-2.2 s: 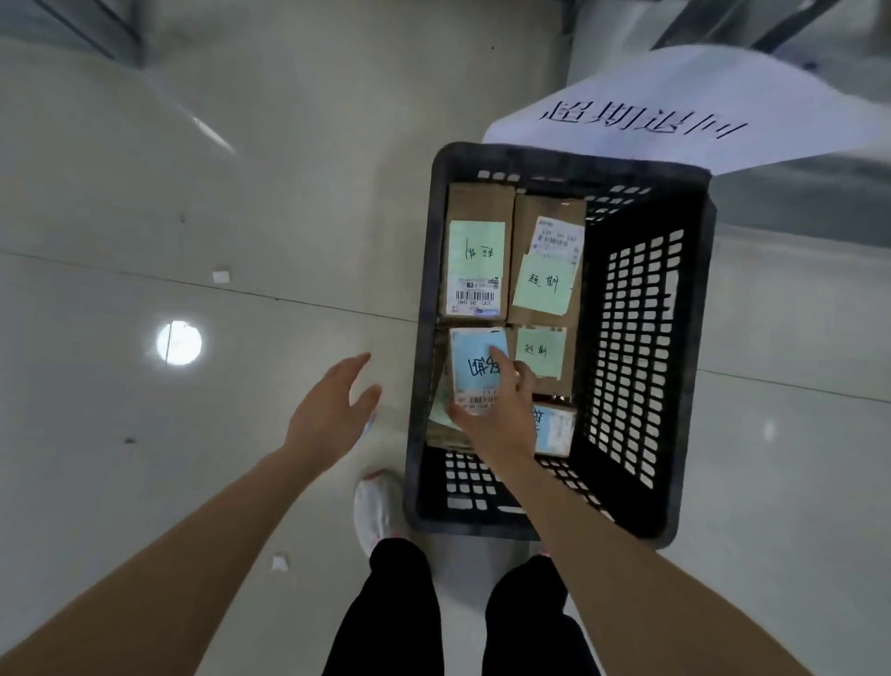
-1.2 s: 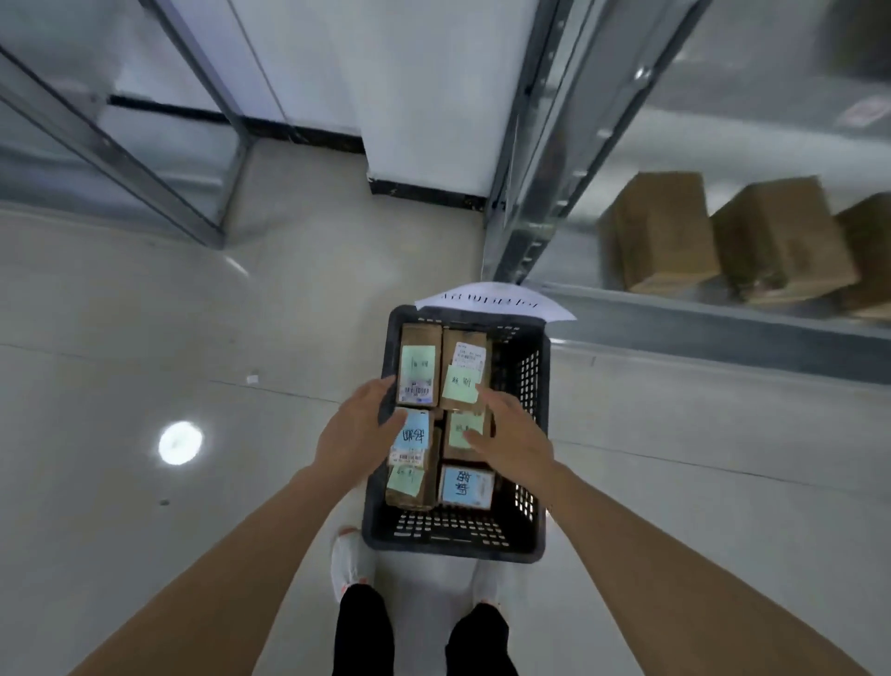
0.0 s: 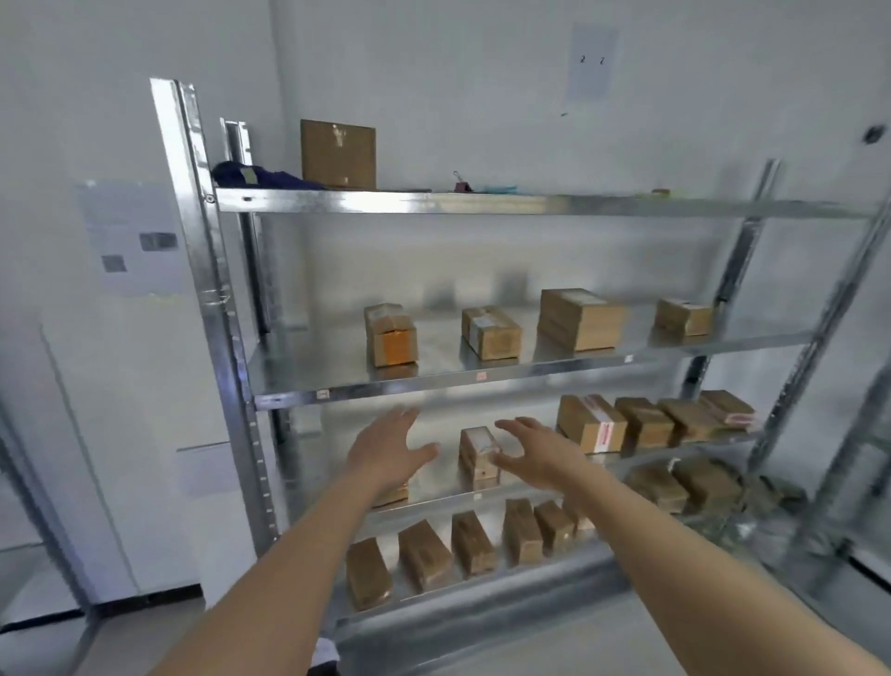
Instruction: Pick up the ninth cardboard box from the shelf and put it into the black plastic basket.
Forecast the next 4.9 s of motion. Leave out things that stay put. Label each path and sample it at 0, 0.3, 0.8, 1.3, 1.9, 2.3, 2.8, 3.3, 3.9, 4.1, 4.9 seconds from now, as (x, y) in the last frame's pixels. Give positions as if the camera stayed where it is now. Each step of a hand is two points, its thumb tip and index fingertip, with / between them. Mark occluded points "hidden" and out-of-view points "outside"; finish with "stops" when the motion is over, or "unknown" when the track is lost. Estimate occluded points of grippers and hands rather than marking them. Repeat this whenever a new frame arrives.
cardboard box with white and red tape: (590, 422) (590, 422) (590, 422) (590, 422) (590, 422) (598, 424) (612, 424) (642, 413) (644, 392) (652, 404) (618, 424)
left hand: (443, 443)/(420, 406) (570, 430)/(541, 398) (638, 408)/(613, 387) (631, 397)/(610, 382) (608, 418)/(591, 408) (602, 425)/(581, 410) (621, 426)/(612, 406) (651, 395)/(624, 403) (652, 387)/(631, 393) (663, 406)/(630, 381) (635, 419)/(618, 417)
right hand: (490, 455)/(496, 418) (615, 440)/(611, 413) (680, 421)/(674, 404) (669, 401)/(661, 389) (619, 415)/(611, 403) (612, 403)/(601, 401) (636, 428)/(626, 405) (662, 395)/(664, 387) (679, 384)/(682, 379) (684, 399)/(681, 370) (648, 420)/(638, 405)

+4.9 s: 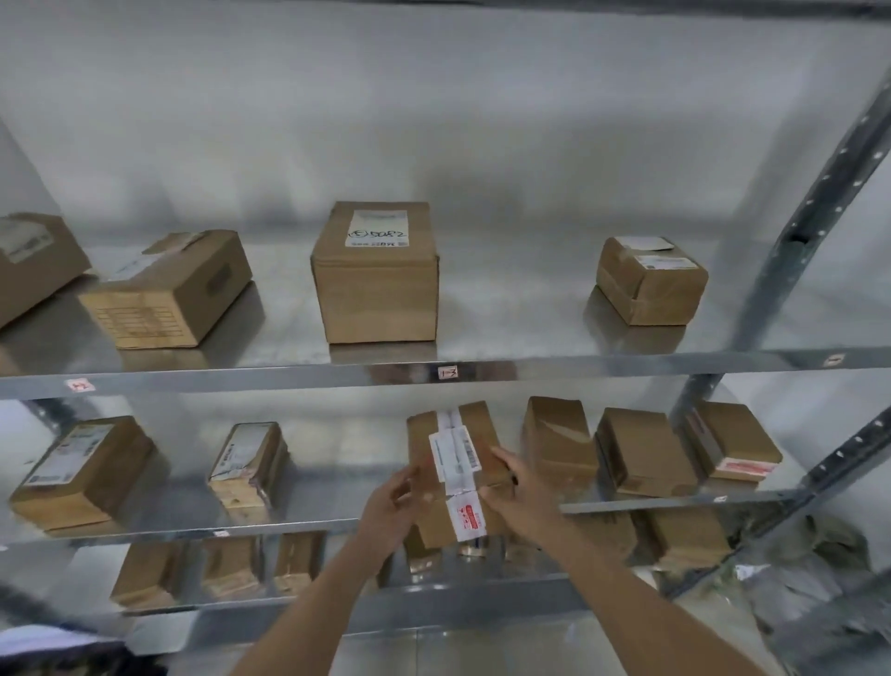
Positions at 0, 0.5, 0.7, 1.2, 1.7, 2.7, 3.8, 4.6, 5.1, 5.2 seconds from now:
cardboard box with white and red tape: (457, 471) (441, 453) stops
cardboard box with yellow note: (560, 446) (560, 446) (560, 446) (560, 446) (569, 442) (583, 449) outside hidden hidden hidden
left hand: (442, 494)/(430, 473) (423, 466)/(417, 444) (419, 463)/(411, 443) (484, 438)/(472, 407) (563, 458)/(552, 427) (572, 499)/(560, 444) outside/(673, 645) unknown
right hand: (485, 492)/(488, 453) (460, 470)/(459, 439) (453, 465)/(458, 433) (541, 446)/(551, 415) (585, 462)/(583, 433) (602, 476)/(608, 442) outside unknown

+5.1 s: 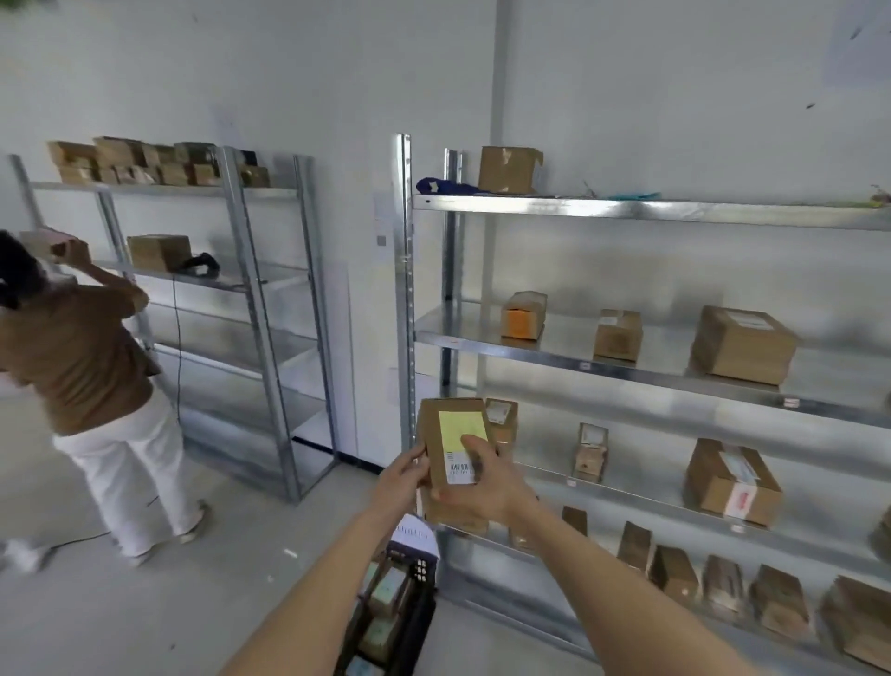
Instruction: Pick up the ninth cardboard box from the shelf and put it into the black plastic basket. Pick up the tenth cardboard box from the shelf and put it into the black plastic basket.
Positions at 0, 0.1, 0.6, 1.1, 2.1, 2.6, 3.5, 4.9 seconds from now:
cardboard box with yellow note: (455, 454) (419, 458) (353, 453) (359, 492) (364, 616) (367, 596) (367, 596) hidden
left hand: (430, 460)/(431, 451) (392, 463)/(397, 452) (327, 461)/(326, 449) (331, 506)/(332, 497) (337, 598)/(342, 591) (341, 584)/(347, 572) (410, 411)/(420, 389) outside
right hand: (431, 495)/(464, 439) (390, 499)/(427, 443) (326, 479)/(361, 441) (337, 511)/(366, 490) (338, 632)/(369, 612) (351, 608)/(374, 592) (428, 435)/(449, 408) outside

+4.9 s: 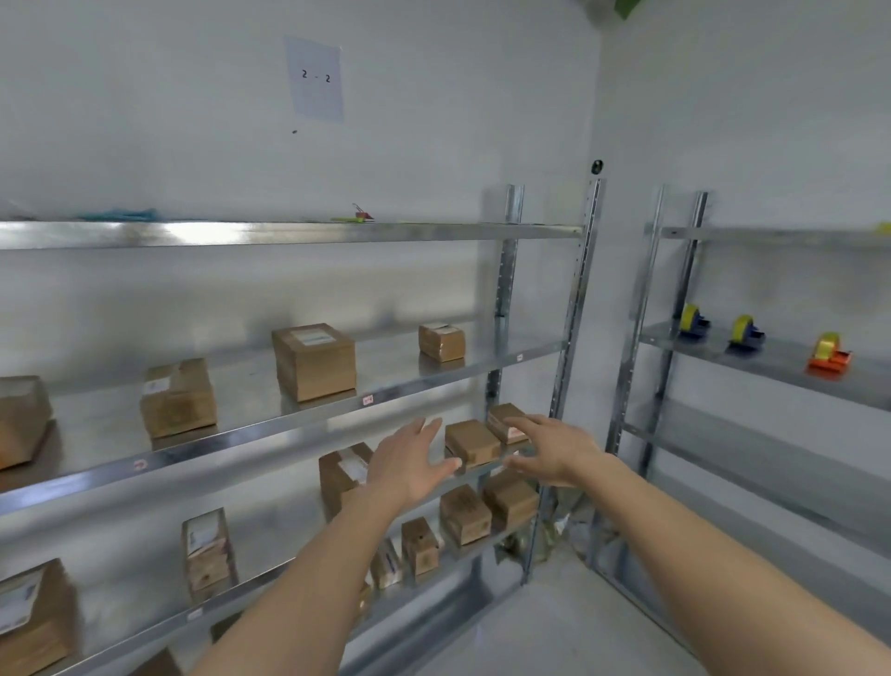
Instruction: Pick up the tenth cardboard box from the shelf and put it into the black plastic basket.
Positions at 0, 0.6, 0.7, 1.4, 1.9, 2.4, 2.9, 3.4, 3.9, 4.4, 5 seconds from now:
flat cardboard box with white label: (472, 442) (472, 442) (472, 442) (472, 442) (468, 439) (469, 434) (473, 424) (466, 432) (458, 446) stops
left hand: (461, 455)/(440, 413) (497, 391)/(484, 373) (497, 390)/(485, 374) (486, 426)/(472, 418) (476, 447)/(462, 434) (478, 430)/(452, 421) (470, 408)/(464, 425) (475, 427)/(457, 419) (465, 439)/(449, 435) (467, 425)/(449, 420) (515, 420)/(500, 409)
right hand: (501, 459)/(502, 416) (519, 385)/(523, 365) (519, 386)/(521, 367) (503, 423)/(495, 413) (483, 441)/(476, 425) (485, 428)/(483, 409) (482, 402)/(491, 419) (486, 431)/(480, 414) (475, 440)/(471, 432) (475, 424)/(472, 417) (519, 417)/(516, 407)

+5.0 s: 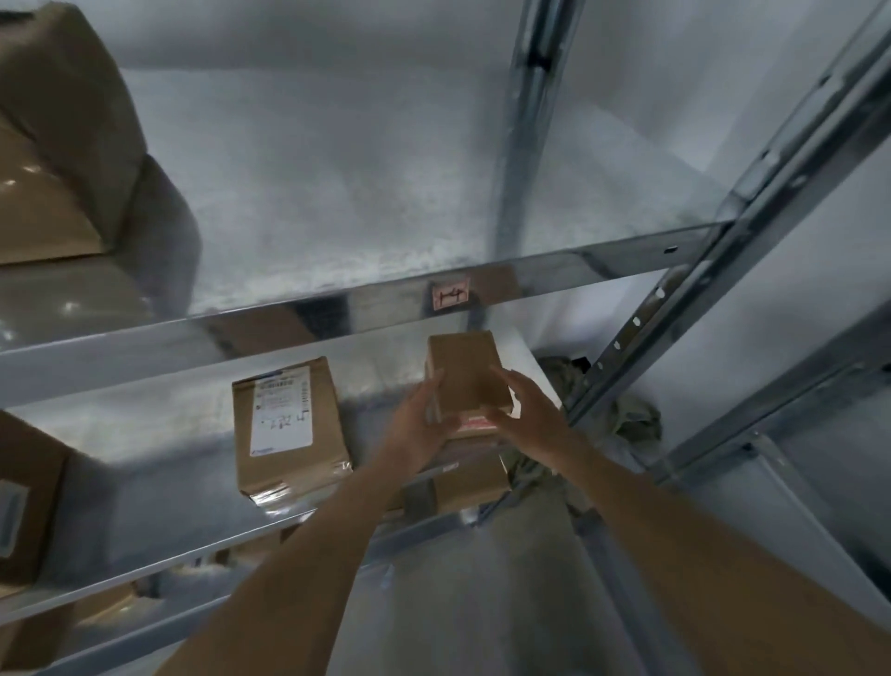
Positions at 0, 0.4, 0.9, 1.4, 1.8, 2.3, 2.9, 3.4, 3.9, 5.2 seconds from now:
cardboard box with green note and red-printed tape: (468, 381) (468, 379) (450, 382) (346, 480) outside hidden hidden hidden hidden hidden
left hand: (462, 414)/(441, 365) (467, 408)/(446, 363) (438, 420)/(412, 359) (282, 502)/(271, 461) outside unknown
right hand: (480, 405)/(491, 365) (471, 403)/(484, 365) (454, 419)/(493, 351) (313, 521)/(395, 435) outside unknown

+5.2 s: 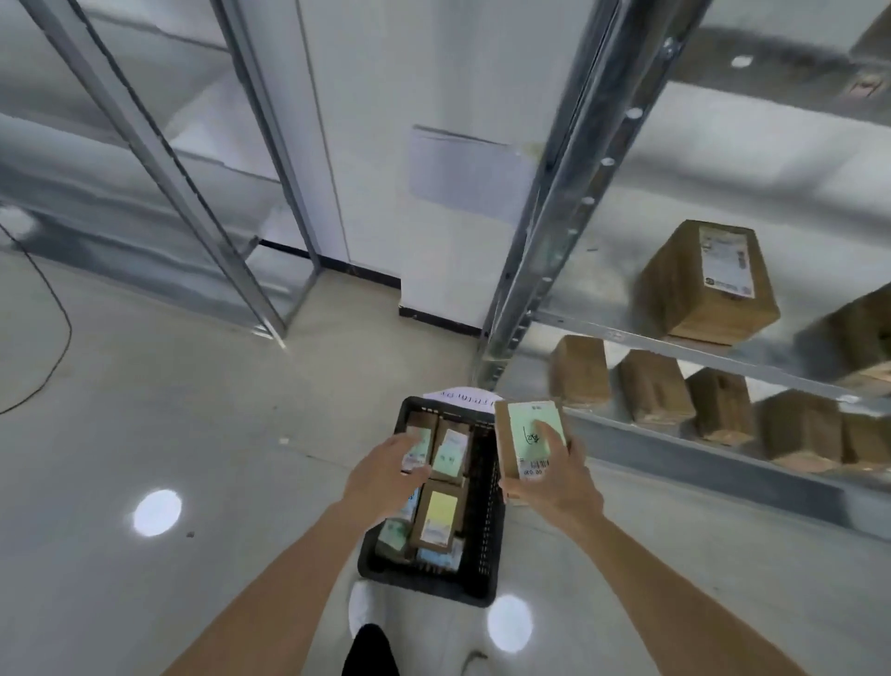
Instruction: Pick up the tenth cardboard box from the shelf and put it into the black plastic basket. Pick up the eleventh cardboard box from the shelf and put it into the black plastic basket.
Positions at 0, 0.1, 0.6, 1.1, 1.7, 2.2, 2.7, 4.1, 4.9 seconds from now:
cardboard box with green note and red-printed tape: (530, 446) (519, 445) (485, 462) (480, 449) (481, 454) (488, 456) stops
plain small cardboard box: (579, 371) (579, 371) (579, 371) (579, 371) (579, 371) (579, 371) (579, 371) (586, 379) (655, 432)
left hand: (428, 462)/(419, 432) (425, 452)/(418, 427) (423, 450)/(419, 433) (437, 460)/(436, 444) (444, 464)/(443, 449) (447, 457)/(443, 440) (535, 413)/(529, 385) (587, 411)/(579, 376) (665, 454)/(642, 423)
right hand: (499, 486)/(534, 425) (488, 481)/(525, 429) (459, 477)/(489, 449) (457, 465)/(484, 440) (463, 460)/(486, 442) (469, 459)/(487, 439) (571, 426)/(587, 402) (596, 405)/(602, 377) (664, 471)/(695, 430)

